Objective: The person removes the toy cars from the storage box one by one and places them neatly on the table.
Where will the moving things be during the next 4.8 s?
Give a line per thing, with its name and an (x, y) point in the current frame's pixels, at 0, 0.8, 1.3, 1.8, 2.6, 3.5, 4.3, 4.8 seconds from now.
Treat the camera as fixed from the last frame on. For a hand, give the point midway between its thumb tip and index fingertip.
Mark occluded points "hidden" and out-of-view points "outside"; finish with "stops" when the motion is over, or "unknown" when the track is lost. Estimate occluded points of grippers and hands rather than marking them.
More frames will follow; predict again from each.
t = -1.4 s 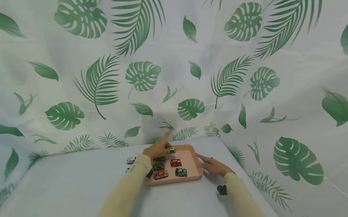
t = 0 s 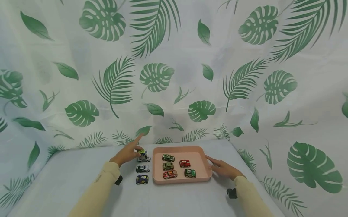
lime green and blue toy car: (141, 153) (128, 159) stops
left hand: (148, 143) (137, 151) (137, 153) (141, 149) (160, 140) (178, 140) (190, 141) (194, 146)

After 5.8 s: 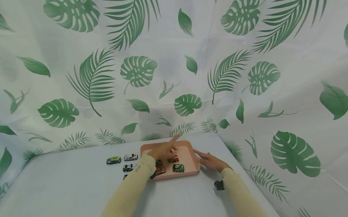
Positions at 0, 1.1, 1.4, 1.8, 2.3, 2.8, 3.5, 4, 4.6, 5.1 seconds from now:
small red toy car: (173, 159) (174, 159) (174, 158) (172, 154) (166, 150) (153, 150) (130, 154) (117, 162) (112, 170) (112, 170)
left hand: (184, 145) (184, 146) (184, 145) (181, 142) (174, 138) (162, 139) (137, 142) (124, 150) (120, 157) (121, 158)

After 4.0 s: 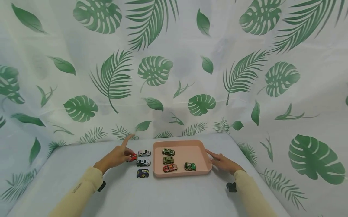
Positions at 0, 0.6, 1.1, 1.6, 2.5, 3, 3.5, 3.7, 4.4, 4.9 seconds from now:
small red toy car: (132, 157) (127, 165) stops
left hand: (139, 146) (135, 152) (136, 154) (141, 146) (164, 137) (178, 134) (194, 139) (197, 141) (204, 149) (206, 160)

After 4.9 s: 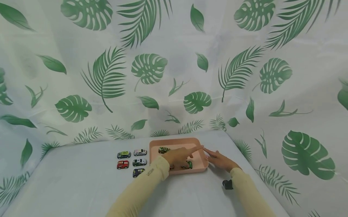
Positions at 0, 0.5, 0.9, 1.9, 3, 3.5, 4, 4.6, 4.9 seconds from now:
bright green toy race car: (187, 165) (187, 164) (188, 164) (181, 158) (154, 158) (139, 162) (127, 167) (120, 174) (120, 174)
left hand: (202, 157) (201, 157) (200, 156) (194, 152) (165, 151) (150, 152) (138, 158) (131, 164) (132, 164)

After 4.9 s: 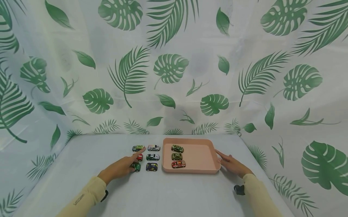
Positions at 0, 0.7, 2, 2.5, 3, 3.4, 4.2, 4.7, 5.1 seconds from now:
left hand: (146, 159) (151, 145) (179, 125) (188, 127) (191, 131) (193, 137) (192, 141) (190, 143) (189, 142)

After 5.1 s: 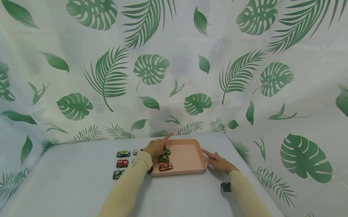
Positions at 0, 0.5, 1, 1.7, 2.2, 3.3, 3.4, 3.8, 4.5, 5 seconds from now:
green camouflage toy car: (165, 151) (166, 148) (155, 142) (128, 145) (114, 149) (109, 154) (109, 154) (107, 154) (107, 154) hidden
left hand: (175, 143) (175, 139) (164, 134) (137, 136) (123, 140) (117, 147) (117, 147) (115, 145) (132, 130) (150, 130)

